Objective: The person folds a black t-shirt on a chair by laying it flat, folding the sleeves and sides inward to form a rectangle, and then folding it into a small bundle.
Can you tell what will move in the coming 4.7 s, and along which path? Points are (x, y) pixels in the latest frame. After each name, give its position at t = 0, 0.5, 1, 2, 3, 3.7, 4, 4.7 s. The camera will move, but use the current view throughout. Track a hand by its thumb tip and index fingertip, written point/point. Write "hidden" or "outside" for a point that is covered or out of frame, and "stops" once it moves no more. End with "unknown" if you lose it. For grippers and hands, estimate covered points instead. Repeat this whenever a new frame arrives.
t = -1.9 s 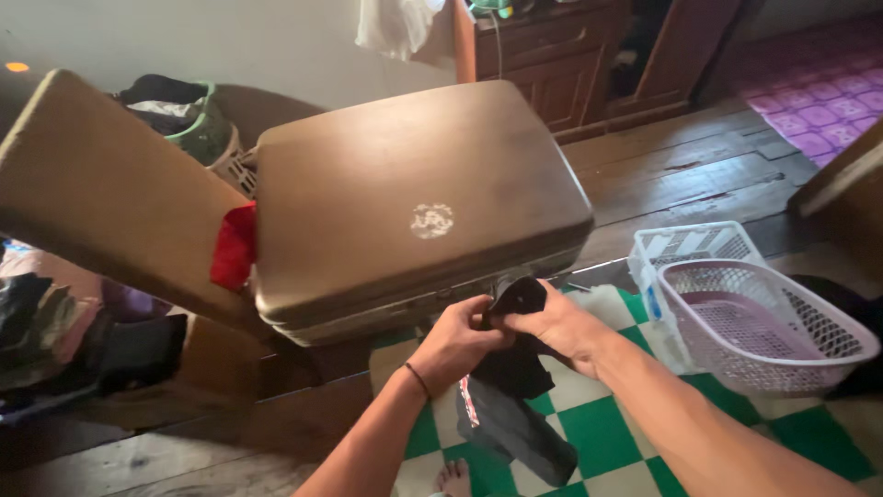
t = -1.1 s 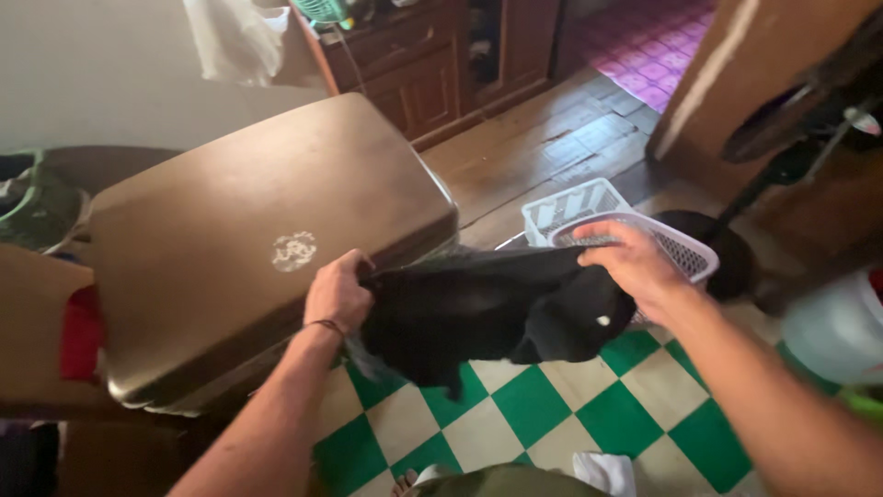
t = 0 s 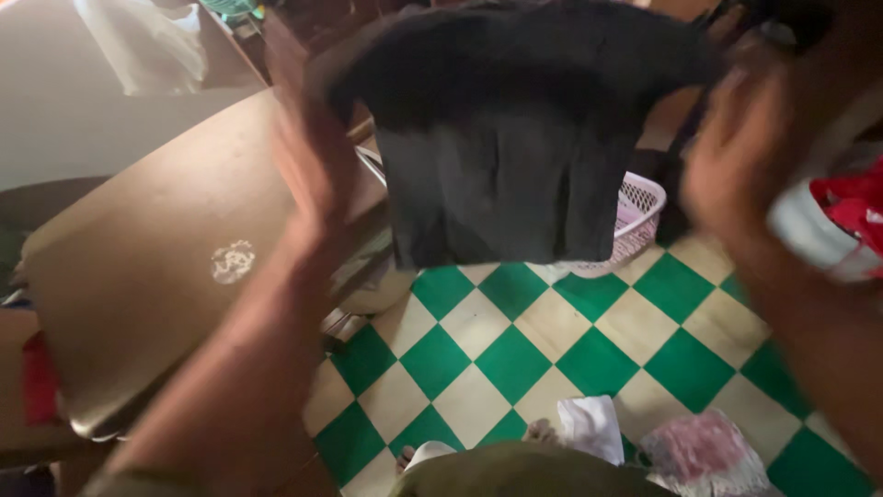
black t-shirt: (510, 138) (505, 356) (530, 449) (508, 429) (489, 427) (460, 311) (462, 282) (202, 267)
left hand: (346, 154)/(347, 117) (373, 283)/(374, 282) (378, 349)/(388, 338) (342, 424)/(360, 422) (328, 421)/(337, 416) (292, 328)/(296, 319) (292, 294)/(296, 291) (86, 388)/(73, 403)
right hand: (646, 236)/(647, 231) (658, 296)/(655, 291) (672, 362)/(676, 366) (660, 403)/(666, 404) (618, 379)/(610, 382) (623, 271)/(616, 254) (624, 198)/(628, 193) (89, 146)/(85, 120)

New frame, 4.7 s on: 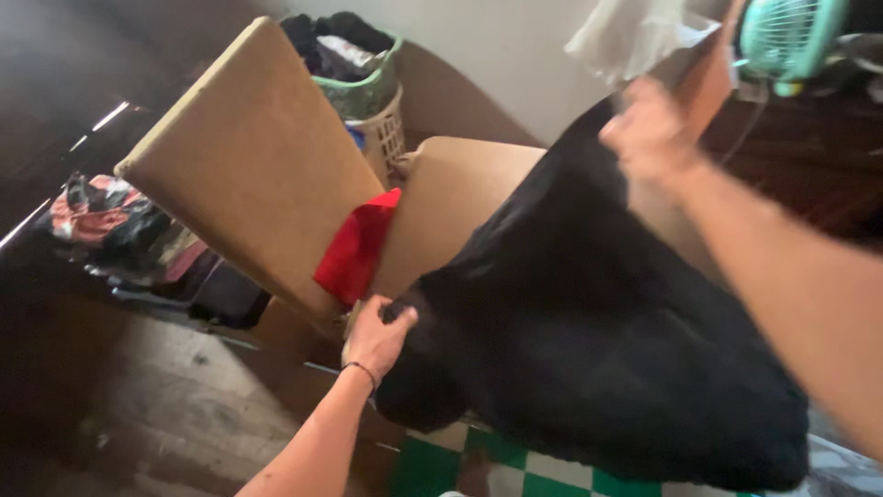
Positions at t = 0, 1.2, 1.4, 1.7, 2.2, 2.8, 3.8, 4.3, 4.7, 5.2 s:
black t-shirt: (586, 324) (612, 252) (625, 260) (626, 269) (608, 279) (572, 283) (624, 276) (626, 286) (660, 283) (675, 285)
left hand: (413, 314)/(391, 308) (532, 362)/(498, 299) (536, 372)/(483, 299) (510, 339)/(466, 302) (543, 251)/(527, 217) (501, 230)/(481, 190) (716, 427)/(693, 409) (747, 440)/(737, 435) (758, 457)/(740, 434) (745, 472)/(740, 468)
right hand: (607, 130)/(619, 96) (670, 335)/(724, 289) (688, 347)/(732, 297) (694, 333)/(728, 300) (660, 308)/(683, 287) (695, 250)/(726, 240) (766, 285)/(768, 282) (771, 267)/(752, 245) (770, 245)/(752, 241) (793, 240)/(773, 237)

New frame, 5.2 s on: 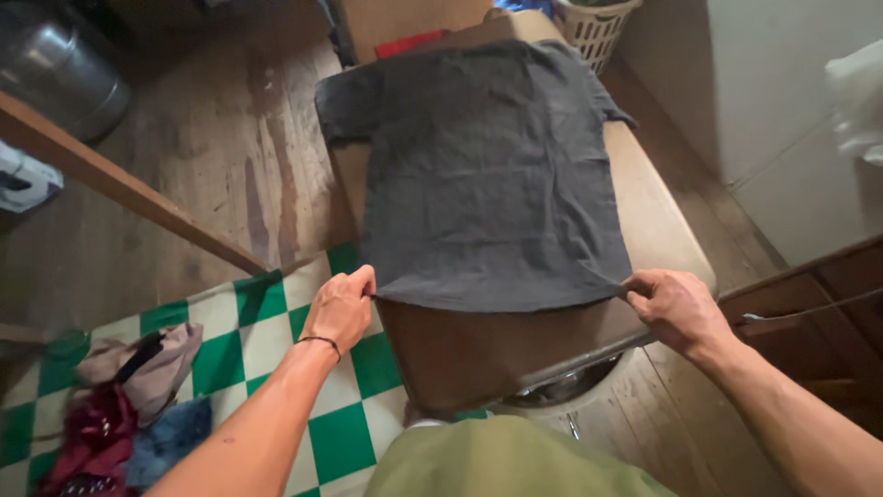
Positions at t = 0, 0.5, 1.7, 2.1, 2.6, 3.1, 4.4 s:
black t-shirt: (486, 179) (485, 165) (503, 175) (520, 175) (523, 213) outside outside
left hand: (367, 293)/(368, 289) (375, 278)/(370, 274) (375, 280)/(368, 276) (363, 288)/(353, 274) (365, 262)/(369, 258) (832, 93)/outside outside
right hand: (628, 294)/(627, 284) (662, 278)/(658, 274) (691, 287)/(703, 280) (757, 264)/(779, 261) (706, 344)/(708, 345) outside outside

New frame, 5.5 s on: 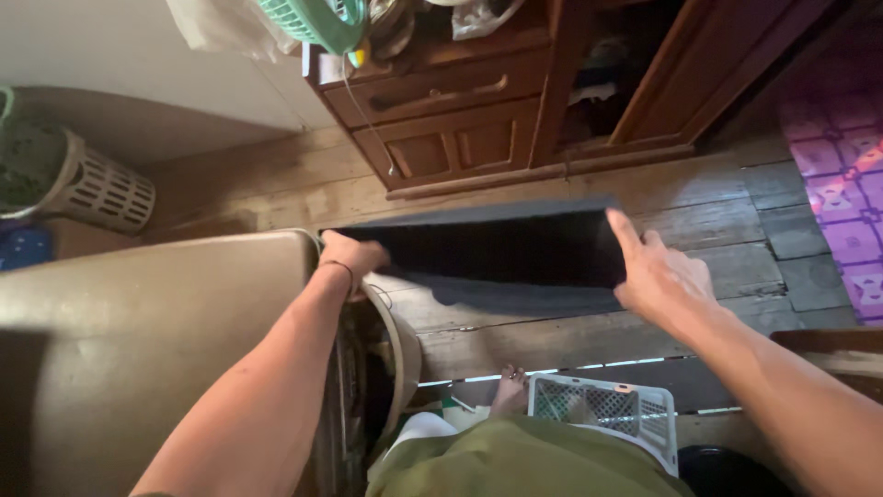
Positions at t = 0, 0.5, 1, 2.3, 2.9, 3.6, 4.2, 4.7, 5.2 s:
black t-shirt: (490, 260) (498, 252) (477, 246) (521, 257) (387, 221) outside outside (154, 443) (86, 486)
left hand: (383, 251)/(341, 239) (338, 213)/(350, 202) (338, 209)/(336, 200) (340, 225)/(347, 234) (258, 244)/(271, 241) outside outside outside outside
right hand: (626, 291)/(618, 209) (655, 254)/(686, 226) (640, 222)/(653, 230) (701, 205)/(708, 202) (568, 105)/(555, 113) (99, 384)/(82, 381) (300, 354)/(304, 353) (279, 367)/(290, 366) (236, 412)/(266, 398)

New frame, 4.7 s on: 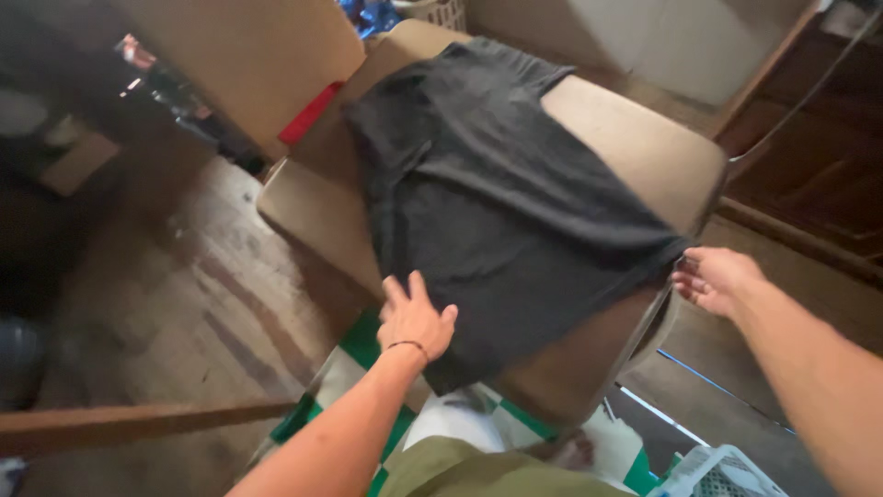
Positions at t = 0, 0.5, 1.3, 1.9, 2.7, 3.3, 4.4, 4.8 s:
black t-shirt: (497, 214) (491, 204) (475, 185) (442, 178) (419, 159) (386, 130) (421, 190) (445, 205)
left hand: (457, 312)/(419, 271) (410, 147)/(396, 130) (299, 155)/(296, 149) (288, 157)/(294, 148) (298, 82)/(304, 75) (272, 35)/(278, 27) (258, 226)/(270, 212) (284, 171)/(276, 142)
right hand: (687, 248)/(686, 254) (659, 253)/(676, 263) (461, 342)/(471, 379) (482, 366)/(477, 364) (468, 369)/(469, 374) (547, 324)/(560, 326) (452, 395)/(465, 392) (496, 368)/(520, 364)

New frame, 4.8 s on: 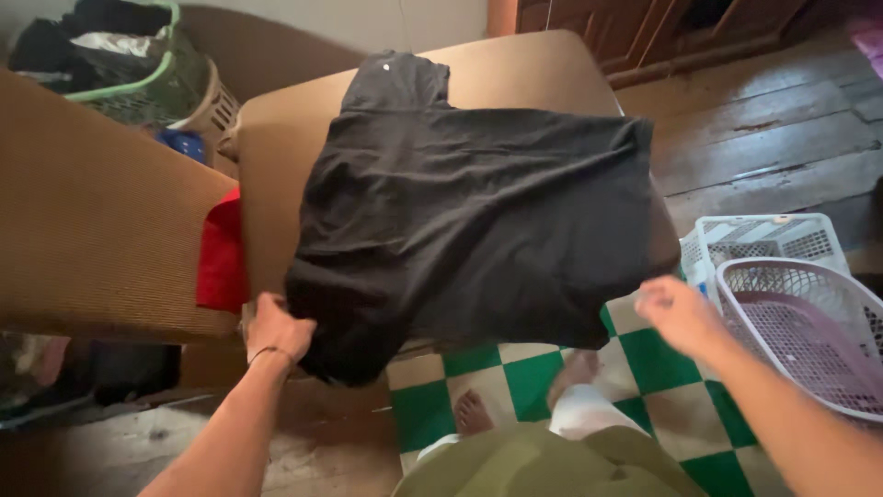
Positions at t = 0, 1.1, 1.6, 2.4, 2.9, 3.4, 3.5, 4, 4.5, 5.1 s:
black t-shirt: (476, 224) (516, 255) (512, 242) (509, 193) (502, 192) (492, 178) (500, 183) (499, 169) (479, 167) (489, 186)
left hand: (310, 314)/(276, 296) (449, 138)/(447, 137) (438, 111)/(427, 103) (479, 114)/(445, 72) (476, 145)/(437, 115) (455, 167)/(418, 128) (447, 169)/(404, 131) (416, 210)/(372, 173) (422, 310)/(388, 263) (346, 334)/(324, 330)
right hand: (641, 306)/(648, 289) (702, 132)/(697, 130) (684, 119)/(679, 108) (589, 94)/(612, 61) (606, 169)/(631, 134) (547, 220)/(562, 166) (552, 219)/(567, 167) (528, 228)/(547, 166) (563, 269)/(573, 220) (679, 256)/(694, 255)

